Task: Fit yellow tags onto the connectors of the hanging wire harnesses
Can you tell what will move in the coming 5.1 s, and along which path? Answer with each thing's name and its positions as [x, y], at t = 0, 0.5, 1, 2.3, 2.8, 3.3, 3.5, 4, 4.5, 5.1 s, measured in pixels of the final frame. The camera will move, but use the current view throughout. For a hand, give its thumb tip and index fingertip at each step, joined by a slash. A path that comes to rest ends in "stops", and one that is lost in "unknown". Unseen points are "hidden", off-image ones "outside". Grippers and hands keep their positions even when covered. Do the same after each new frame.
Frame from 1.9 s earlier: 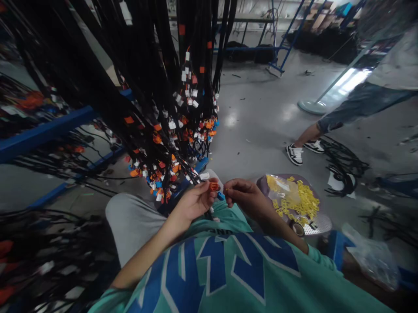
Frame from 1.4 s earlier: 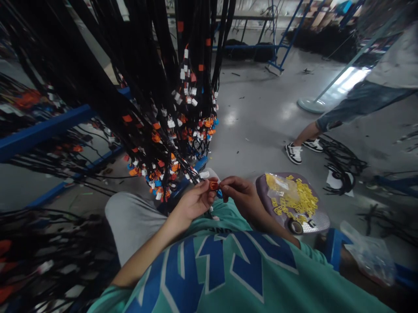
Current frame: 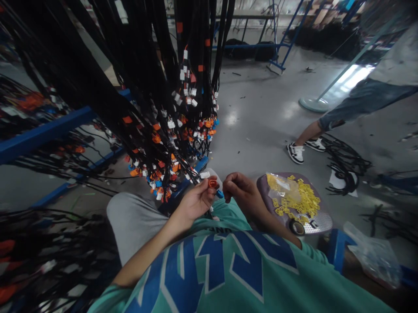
black wire harness with orange, blue and white connectors: [203, 179] [204, 179] [204, 179] [196, 185] [182, 191] [186, 183] [200, 173] [212, 171] [208, 169] [194, 174]
left hand: [209, 180]/[213, 178] [207, 182]/[214, 179] [207, 182]/[213, 179] [217, 184]/[214, 184] [220, 199]/[219, 196] [221, 226]/[224, 224] [203, 212]/[209, 207] [198, 171]/[199, 179] [195, 158]/[199, 163] [195, 166]/[194, 167]
right hand: [225, 182]/[226, 188] [223, 187]/[225, 189] [223, 185]/[222, 186] [216, 187]/[218, 188] [219, 187]/[219, 187] [195, 167]/[196, 172] [206, 161]/[205, 170] [210, 147]/[209, 160] [207, 143]/[204, 153] [201, 164]/[205, 176]

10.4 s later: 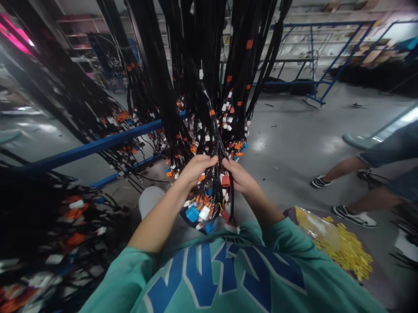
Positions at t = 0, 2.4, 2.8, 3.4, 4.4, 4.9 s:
black wire harness with red, orange, blue and white connectors: [217, 161] [225, 172] [225, 175] [224, 177] [225, 175] [218, 175]
left hand: [222, 158]/[217, 167] [231, 181]/[241, 176] [231, 183]/[232, 186] [234, 187]/[226, 184] [225, 184]/[233, 186] [227, 165]/[221, 172]

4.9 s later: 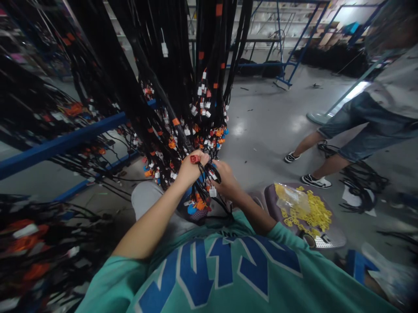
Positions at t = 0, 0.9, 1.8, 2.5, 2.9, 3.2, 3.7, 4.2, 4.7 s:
black wire harness with red, orange, blue and white connectors: [201, 167] [201, 173] [213, 175] [212, 177] [208, 177] [211, 175] [205, 175] [205, 177] [204, 179]
left hand: [209, 155]/[204, 164] [208, 169]/[210, 171] [219, 169]/[223, 163] [214, 172]/[222, 162] [214, 172]/[215, 163] [221, 173]/[224, 166] [222, 175]/[226, 169] [222, 180]/[224, 174] [222, 182]/[225, 174]
right hand: [210, 180]/[209, 163] [215, 180]/[214, 178] [269, 200]/[268, 200] [289, 199]/[288, 202] [287, 198]/[287, 202] [289, 199]/[287, 203] [277, 205]/[277, 202] [244, 177]/[243, 179] [225, 179]/[225, 182]

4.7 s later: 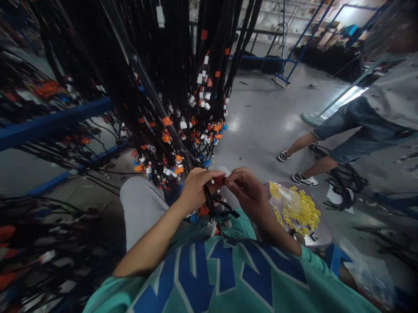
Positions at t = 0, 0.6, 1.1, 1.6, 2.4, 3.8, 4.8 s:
black wire harness with red, orange, blue and white connectors: [202, 181] [203, 180] [204, 181] [202, 178] [199, 179] [196, 190] [208, 186]
left hand: [222, 184]/[225, 175] [221, 183]/[226, 176] [218, 185]/[224, 179] [214, 172]/[218, 164] [206, 165]/[208, 159] [214, 203]/[209, 205] [224, 186]/[226, 185]
right hand: [228, 183]/[227, 185] [224, 182]/[225, 183] [222, 184]/[226, 180] [225, 175]/[222, 173] [219, 171]/[216, 167] [208, 195]/[202, 183] [276, 201]/[277, 200]

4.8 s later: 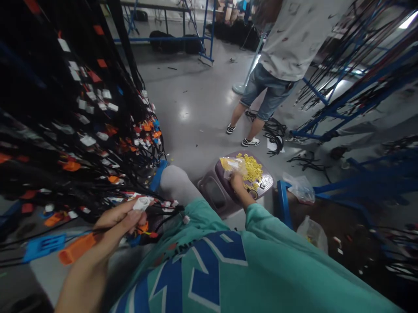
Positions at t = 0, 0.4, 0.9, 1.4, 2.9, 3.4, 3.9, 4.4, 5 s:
black wire harness with red, orange, blue and white connectors: [121, 219] [123, 214] [118, 220] [118, 221] [110, 233] [107, 239] [107, 238] [104, 238] [102, 238]
left hand: [143, 207]/[152, 201] [144, 204]/[152, 201] [142, 208]/[150, 203] [139, 209]/[151, 202] [149, 222]/[155, 208] [145, 228]/[157, 209] [145, 228]/[156, 210] [142, 228]/[154, 212] [141, 230]/[154, 212]
right hand: [229, 176]/[230, 175] [230, 174]/[233, 175] [236, 173]/[236, 176] [232, 188]/[228, 183] [150, 216]/[150, 214] [142, 227]/[139, 226] [141, 221]/[149, 215] [143, 222]/[146, 222] [135, 228]/[141, 230]

